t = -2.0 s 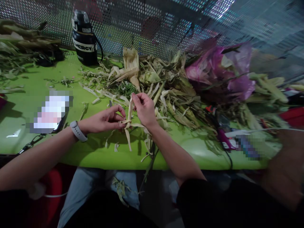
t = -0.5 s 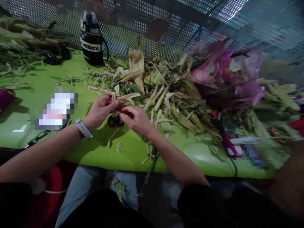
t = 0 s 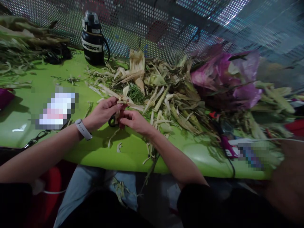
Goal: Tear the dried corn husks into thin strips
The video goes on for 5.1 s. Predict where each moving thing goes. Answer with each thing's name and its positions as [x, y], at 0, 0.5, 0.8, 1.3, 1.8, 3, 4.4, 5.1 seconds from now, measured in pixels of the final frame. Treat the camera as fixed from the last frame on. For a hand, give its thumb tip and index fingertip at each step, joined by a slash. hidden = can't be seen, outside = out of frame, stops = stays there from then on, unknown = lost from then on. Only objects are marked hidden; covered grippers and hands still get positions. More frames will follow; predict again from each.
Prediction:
knotted pale corn husk strips: [123, 102] [126, 104] [123, 109] [127, 115] [125, 113] [118, 98] [127, 111] [124, 108]
left hand: [125, 105]/[126, 106] [124, 102]/[129, 100] [127, 108]/[128, 114] [133, 124]/[126, 130] [130, 110]/[127, 117] [124, 101]/[126, 97] [128, 116]/[129, 110] [128, 112]/[127, 115]
right hand: [117, 121]/[118, 122] [115, 122]/[115, 123] [124, 123]/[122, 125] [121, 107]/[119, 109] [127, 105]/[135, 115] [130, 106]/[132, 110] [128, 101]/[124, 104] [132, 99]/[125, 103]

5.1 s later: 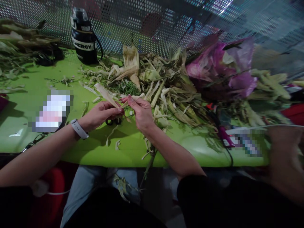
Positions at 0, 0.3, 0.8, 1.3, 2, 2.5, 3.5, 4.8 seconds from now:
knotted pale corn husk strips: [120, 106] [120, 118] [122, 119] [119, 111] [114, 96] [114, 101] [115, 103] [119, 101]
left hand: [124, 110]/[123, 113] [127, 115]/[127, 124] [130, 121]/[125, 132] [122, 104]/[123, 114] [112, 97]/[118, 98] [117, 99]/[116, 101] [118, 102]/[113, 107] [118, 105]/[121, 104]
right hand: [127, 97]/[121, 101] [132, 92]/[122, 102] [120, 103]/[117, 108] [125, 105]/[131, 116] [144, 89]/[141, 95] [110, 118]/[113, 122] [124, 96]/[125, 112] [127, 101]/[131, 108]

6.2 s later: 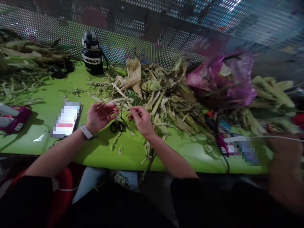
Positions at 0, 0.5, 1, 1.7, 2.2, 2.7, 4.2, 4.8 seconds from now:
knotted pale corn husk strips: [124, 100] [119, 110] [114, 105] [121, 115] [122, 112] [116, 107] [123, 112] [113, 106]
left hand: [105, 100]/[113, 108] [121, 111]/[120, 113] [117, 108]/[116, 109] [121, 118]/[122, 119] [124, 115]/[121, 118] [119, 111]/[115, 109] [125, 117]/[126, 116] [116, 106]/[115, 109]
right hand: [130, 109]/[130, 112] [117, 122]/[120, 126] [120, 120]/[120, 122] [126, 113]/[126, 114] [124, 114]/[126, 116] [121, 116]/[122, 112] [124, 112]/[126, 115] [122, 117]/[122, 110]

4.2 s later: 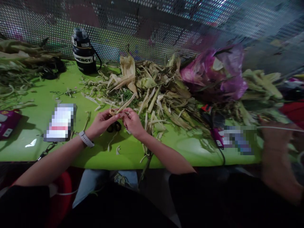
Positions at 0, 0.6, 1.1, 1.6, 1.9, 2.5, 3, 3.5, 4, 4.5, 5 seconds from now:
knotted pale corn husk strips: [118, 112] [108, 107] [115, 113] [112, 108] [113, 110] [114, 109] [116, 114] [120, 116] [123, 123] [120, 117] [117, 119]
left hand: [121, 116]/[121, 115] [111, 106]/[109, 109] [118, 120]/[120, 118] [117, 113]/[113, 111] [117, 114]/[113, 113] [118, 114]/[113, 112] [120, 118]/[117, 115] [121, 123]/[121, 122] [122, 126]/[123, 128] [122, 116]/[119, 123] [123, 120]/[122, 128]
right hand: [119, 112]/[122, 115] [117, 117]/[117, 110] [121, 114]/[122, 114] [123, 112]/[124, 103] [119, 122]/[116, 115] [120, 113]/[119, 113] [121, 115]/[121, 115] [120, 113]/[122, 114] [122, 110]/[124, 111] [124, 108]/[125, 113] [123, 110]/[127, 116]

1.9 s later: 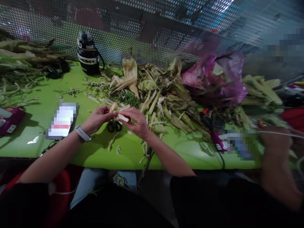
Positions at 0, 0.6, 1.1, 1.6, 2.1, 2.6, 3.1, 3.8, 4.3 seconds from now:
knotted pale corn husk strips: [115, 110] [116, 108] [118, 113] [121, 116] [125, 123] [122, 117] [119, 119] [113, 109] [113, 111]
left hand: [119, 114]/[115, 113] [119, 113]/[115, 112] [121, 118]/[119, 115] [122, 123]/[122, 122] [123, 125]/[124, 127] [124, 116]/[121, 123] [125, 120]/[124, 127] [120, 112]/[122, 110] [119, 111]/[121, 112]
right hand: [121, 121]/[118, 114] [122, 113]/[120, 113] [122, 114]/[122, 115] [121, 113]/[124, 114] [124, 110]/[125, 111] [126, 108]/[127, 113] [125, 110]/[129, 116] [114, 124]/[117, 124] [111, 130]/[114, 135]

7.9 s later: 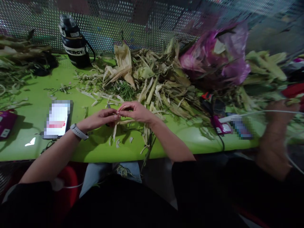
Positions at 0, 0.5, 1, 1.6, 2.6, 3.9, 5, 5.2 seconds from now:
knotted pale corn husk strips: [117, 120] [119, 122] [115, 115] [115, 115] [119, 95] [118, 114] [113, 107] [112, 107]
left hand: [119, 118]/[121, 119] [124, 123]/[116, 129] [119, 113]/[121, 117] [120, 117]/[117, 121] [94, 94]/[103, 100] [119, 113]/[121, 115] [114, 108]/[115, 107] [113, 108]/[113, 106]
right hand: [118, 115]/[117, 115] [116, 112]/[119, 113] [120, 113]/[127, 112] [119, 106]/[126, 108] [132, 91]/[135, 95] [121, 103]/[117, 105] unknown

